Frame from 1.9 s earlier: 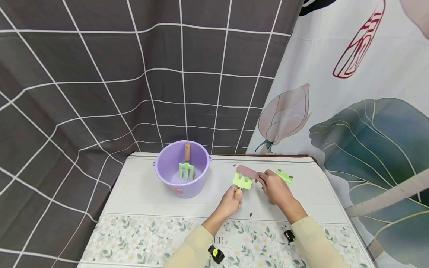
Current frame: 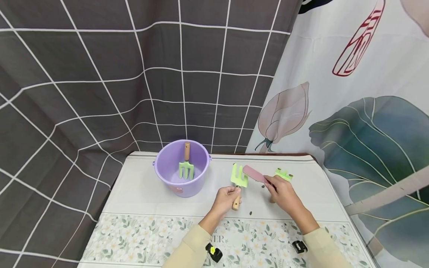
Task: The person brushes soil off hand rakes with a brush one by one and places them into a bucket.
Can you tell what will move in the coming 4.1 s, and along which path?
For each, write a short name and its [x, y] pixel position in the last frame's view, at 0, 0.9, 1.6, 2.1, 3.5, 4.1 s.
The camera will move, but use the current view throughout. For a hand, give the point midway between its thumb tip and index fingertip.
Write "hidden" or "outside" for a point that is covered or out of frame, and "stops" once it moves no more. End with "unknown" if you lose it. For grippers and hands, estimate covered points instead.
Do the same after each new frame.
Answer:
pink brush: [261, 178] [256, 178] [253, 172] [250, 175] [252, 179] [259, 170]
right hand: [268, 181] [263, 180] [258, 174] [257, 178] [258, 181] [265, 173]

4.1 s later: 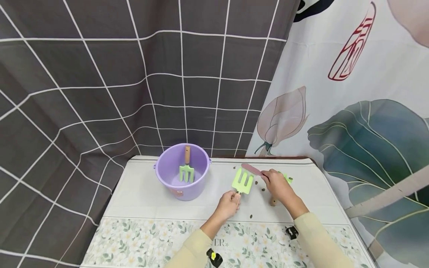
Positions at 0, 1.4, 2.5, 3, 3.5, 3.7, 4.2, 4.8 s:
green hand fork with wooden handle: [239, 191] [236, 180] [213, 164] [193, 155] [182, 156] [180, 156] [182, 163] [182, 167]
pink brush: [258, 173] [275, 187] [275, 186] [274, 188] [276, 190] stops
left hand: [243, 198] [235, 186] [206, 166] [186, 154] [180, 149] [180, 148] [184, 152] [188, 159]
right hand: [264, 175] [284, 191] [284, 191] [283, 192] [285, 195] stops

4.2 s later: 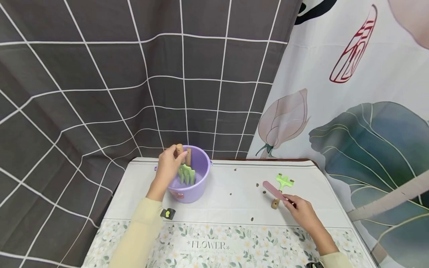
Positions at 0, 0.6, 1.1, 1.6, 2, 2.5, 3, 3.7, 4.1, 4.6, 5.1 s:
pink brush: [278, 194] [278, 194] [280, 193] [284, 192] [286, 193] [286, 192] [291, 193] [293, 194] [296, 197] [301, 200] [303, 201]
left hand: [185, 154] [189, 161] [190, 164] [190, 165] [191, 163] [192, 150] [201, 149] [215, 158] [227, 168] [244, 181] [254, 185]
right hand: [287, 201] [288, 201] [290, 200] [293, 199] [295, 201] [296, 198] [301, 200] [303, 201] [307, 205] [312, 210] [315, 211]

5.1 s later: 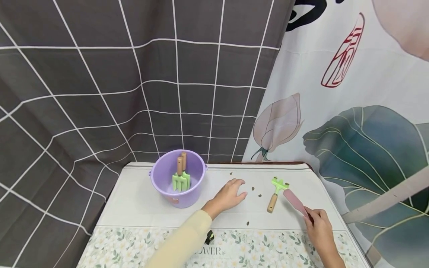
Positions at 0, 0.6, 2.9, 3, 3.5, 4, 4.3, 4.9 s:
pink brush: [298, 204] [296, 204] [295, 212] [295, 212] [287, 207] [270, 202] [266, 204] [265, 206]
green hand rake with wooden handle: [276, 194] [276, 194] [272, 195] [273, 197] [268, 196] [254, 200] [242, 200] [234, 204]
left hand: [249, 188] [265, 198] [270, 209] [269, 208] [265, 211] [252, 213] [241, 213] [232, 217]
right hand: [310, 214] [308, 215] [308, 223] [307, 223] [298, 216] [281, 211] [276, 211] [276, 213]

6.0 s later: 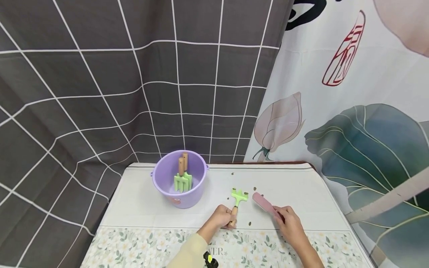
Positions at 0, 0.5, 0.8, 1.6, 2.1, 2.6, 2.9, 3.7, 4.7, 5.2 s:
pink brush: [267, 205] [263, 204] [260, 199] [255, 189] [253, 185] [252, 183] [255, 181] [251, 189] [253, 183] [254, 184]
green hand rake with wooden handle: [236, 206] [237, 202] [237, 201] [236, 196] [236, 195] [236, 195] [236, 196] stops
left hand: [238, 219] [241, 214] [240, 213] [242, 208] stops
right hand: [277, 213] [273, 209] [269, 203] [263, 191] [261, 187] [262, 185] [264, 184] [260, 191] [262, 186] [262, 187]

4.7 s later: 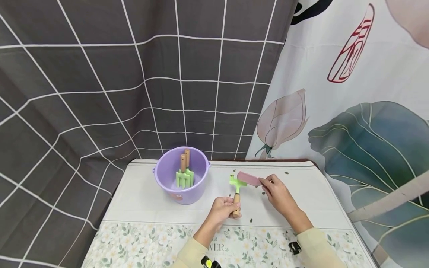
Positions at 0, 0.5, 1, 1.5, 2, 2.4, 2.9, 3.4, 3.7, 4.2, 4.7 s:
pink brush: [255, 181] [256, 182] [251, 182] [247, 185] [247, 183] [248, 183] [252, 178] [247, 185] [250, 179] [253, 177] [252, 187]
right hand: [264, 184] [264, 185] [260, 185] [255, 187] [255, 185] [256, 184] [261, 181] [256, 187] [259, 182] [262, 181] [261, 189]

